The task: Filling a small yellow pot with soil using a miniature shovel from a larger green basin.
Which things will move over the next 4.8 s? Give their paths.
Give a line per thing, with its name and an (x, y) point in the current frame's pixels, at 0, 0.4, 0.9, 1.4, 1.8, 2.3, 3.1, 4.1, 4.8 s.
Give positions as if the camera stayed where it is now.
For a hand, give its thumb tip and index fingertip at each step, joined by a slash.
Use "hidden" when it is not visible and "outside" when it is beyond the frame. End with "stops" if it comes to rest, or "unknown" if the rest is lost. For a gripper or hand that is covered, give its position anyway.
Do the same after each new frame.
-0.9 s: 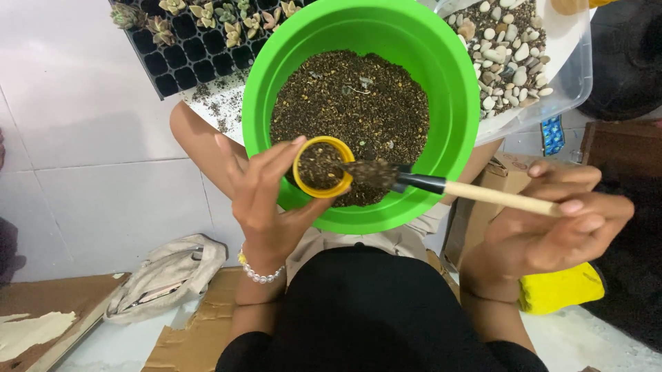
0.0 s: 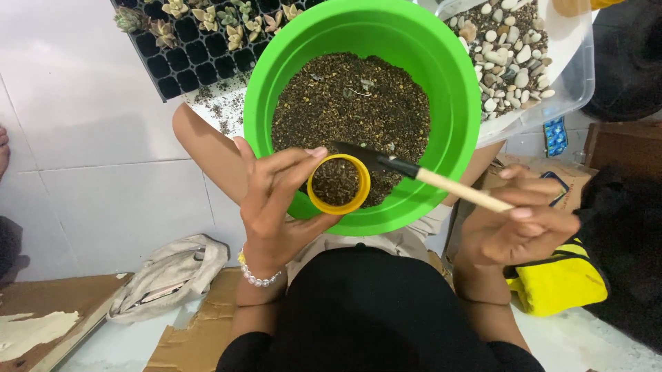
small yellow pot: (338, 184) (329, 182) (311, 169) (308, 168) (302, 175) (324, 180) (327, 183) (279, 176) (293, 175)
miniature black shovel with wooden handle: (426, 177) (432, 169) (379, 184) (371, 183) (427, 185) (420, 195) (424, 177) (371, 184) (434, 183)
left hand: (345, 200)/(320, 158) (338, 200)/(311, 154) (329, 183)/(289, 148) (327, 182)/(284, 146) (330, 184)/(271, 158) (348, 191)/(297, 164) (343, 197)/(302, 162) (314, 184)/(238, 166) (318, 187)/(259, 158)
right hand: (527, 227)/(527, 213) (534, 212)/(528, 201) (434, 224)/(426, 218) (445, 190)/(441, 188) (529, 191)/(519, 186) (539, 253)/(528, 235) (507, 241)/(514, 229) (418, 227)/(415, 220) (539, 204)/(522, 200)

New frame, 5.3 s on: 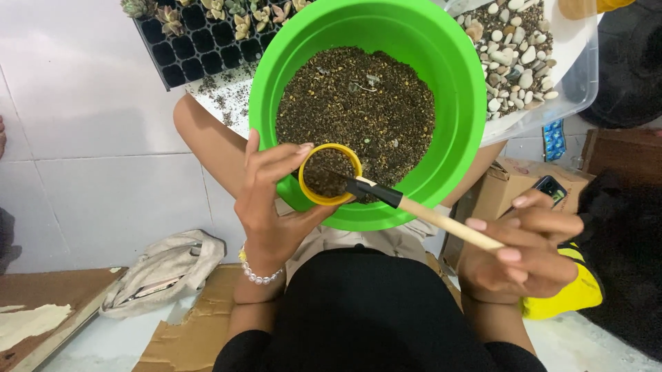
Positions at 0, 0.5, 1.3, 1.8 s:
small yellow pot: (330, 175) (331, 178) (337, 180) (338, 190)
miniature black shovel with wooden handle: (410, 207) (476, 171) (460, 159) (398, 170)
left hand: (342, 187)/(305, 154) (344, 192)/(306, 157) (347, 195)/(313, 155) (351, 202)/(310, 173)
right hand: (517, 266)/(509, 251) (574, 235)/(565, 214) (514, 247)/(510, 231) (448, 208)/(452, 198)

